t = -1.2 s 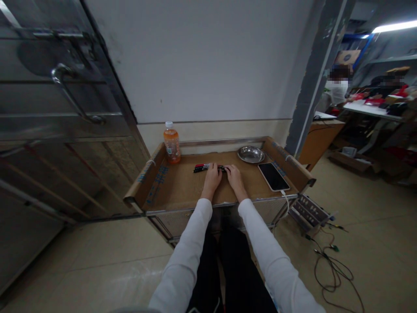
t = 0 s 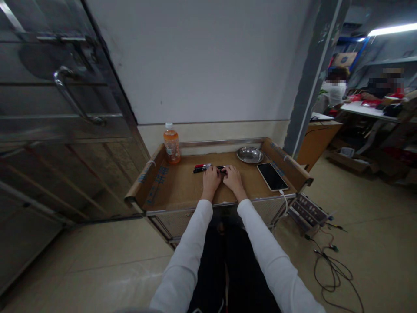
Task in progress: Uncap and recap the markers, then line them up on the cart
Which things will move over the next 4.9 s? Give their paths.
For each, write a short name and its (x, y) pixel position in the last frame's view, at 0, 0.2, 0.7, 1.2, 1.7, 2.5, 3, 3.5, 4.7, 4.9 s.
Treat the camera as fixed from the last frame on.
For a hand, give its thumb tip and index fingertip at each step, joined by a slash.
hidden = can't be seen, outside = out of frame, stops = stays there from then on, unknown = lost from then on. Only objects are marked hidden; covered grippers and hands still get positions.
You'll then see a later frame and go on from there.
black-capped marker: (201, 169) (201, 169) (203, 168) (205, 167) (208, 166) (219, 165) (215, 166) (223, 168) stops
left hand: (218, 172)/(218, 172) (215, 170)/(215, 170) (208, 172)/(207, 167) (204, 171)/(203, 170) (210, 167)/(209, 166) (220, 166)/(214, 157) (210, 163)/(207, 158) (222, 170)/(222, 170) (216, 171)/(220, 169) (219, 172)/(221, 169)
right hand: (227, 176)/(222, 171) (228, 174)/(222, 171) (229, 172)/(226, 173) (224, 175)/(219, 176) (228, 171)/(224, 165) (223, 170)/(220, 169) (223, 169)/(219, 168) (229, 166)/(225, 164) (225, 173)/(220, 170) (226, 173)/(220, 169)

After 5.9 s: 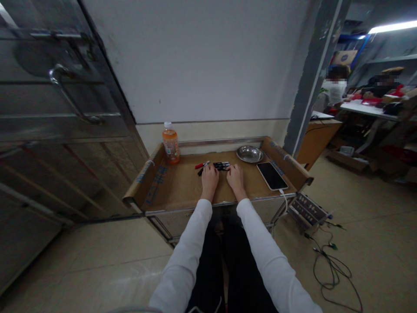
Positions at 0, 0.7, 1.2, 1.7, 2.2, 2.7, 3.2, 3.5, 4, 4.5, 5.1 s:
black-capped marker: (202, 170) (205, 169) (221, 167) (220, 166) (216, 165) (217, 165) (216, 165) (215, 164) (215, 164) (214, 164) (221, 165)
left hand: (215, 170)/(215, 169) (206, 170)/(206, 169) (223, 169)/(224, 163) (221, 166)/(217, 159) (214, 163)/(212, 158) (215, 163)/(210, 160) (212, 163)/(209, 158) (211, 163)/(207, 158) (210, 163)/(207, 159) (207, 163)/(205, 161) (218, 168)/(217, 165)
right hand: (230, 171)/(226, 170) (230, 170)/(226, 169) (226, 169)/(224, 168) (226, 170)/(222, 167) (224, 168)/(220, 167) (223, 169)/(219, 168) (222, 170)/(218, 168) (222, 168)/(219, 167) (222, 168)/(219, 167) (222, 168)/(220, 168) (226, 165)/(224, 165)

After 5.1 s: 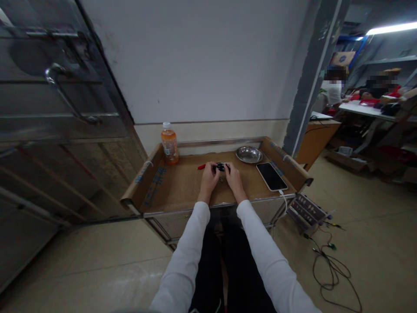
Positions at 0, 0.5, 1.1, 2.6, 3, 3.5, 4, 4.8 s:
red-capped marker: (204, 166) (204, 166) (204, 166) (204, 166) (204, 166) (204, 166) (206, 165) (222, 167)
left hand: (217, 169)/(217, 166) (220, 170)/(219, 167) (218, 174)/(220, 173) (218, 173)/(221, 170) (218, 175)/(222, 171) (217, 174)/(219, 169) (204, 173)/(202, 164) (218, 169)/(219, 167)
right hand: (225, 166)/(223, 166) (226, 165)/(224, 165) (225, 166)/(223, 165) (225, 172)/(219, 168) (227, 175)/(221, 171) (227, 173)/(220, 171) (230, 172)/(226, 174) (228, 170)/(226, 160)

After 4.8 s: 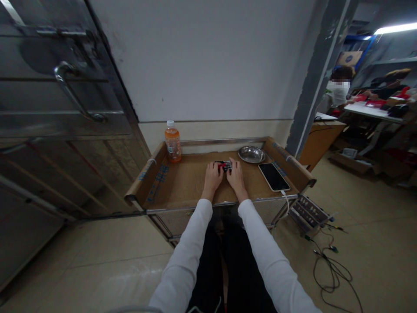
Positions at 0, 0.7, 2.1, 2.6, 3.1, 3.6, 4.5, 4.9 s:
right hand: (230, 170)/(229, 159) (223, 170)/(220, 168) (228, 167)/(225, 166) (230, 167)/(227, 166) (228, 171)/(224, 169) stops

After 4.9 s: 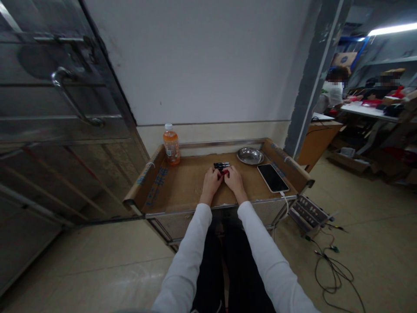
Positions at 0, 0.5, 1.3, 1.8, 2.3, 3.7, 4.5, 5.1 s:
left hand: (221, 176)/(221, 177) (220, 176)/(222, 176) (208, 174)/(211, 173) (210, 175)/(212, 173) (211, 175)/(211, 174) (220, 174)/(224, 171) (218, 171)/(219, 168) (218, 173)/(221, 171)
right hand: (227, 174)/(223, 171) (228, 176)/(222, 172) (236, 174)/(234, 171) (235, 173)/(234, 171) (235, 174)/(234, 171) (230, 175)/(227, 173) (225, 179)/(222, 177) (228, 171)/(225, 172)

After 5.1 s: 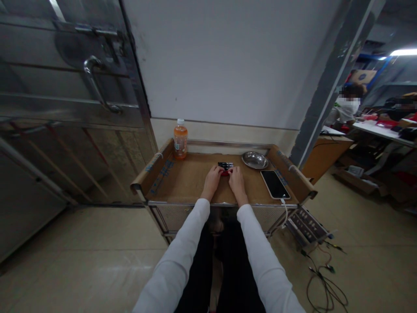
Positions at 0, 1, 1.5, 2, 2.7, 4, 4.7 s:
red-capped marker: (225, 175) (225, 175) (225, 175) (225, 175) (225, 169) (206, 168) (206, 168)
left hand: (222, 171)/(224, 171) (222, 171)/(224, 170) (223, 171)/(225, 166) (228, 178)/(228, 176) (223, 171)/(224, 170) (222, 176)/(225, 175) (222, 175)/(226, 172)
right hand: (231, 172)/(228, 172) (230, 172)/(227, 170) (227, 172)/(225, 170) (235, 170)/(232, 169) (233, 171)/(230, 163) (231, 175)/(230, 174) (227, 175)/(224, 174)

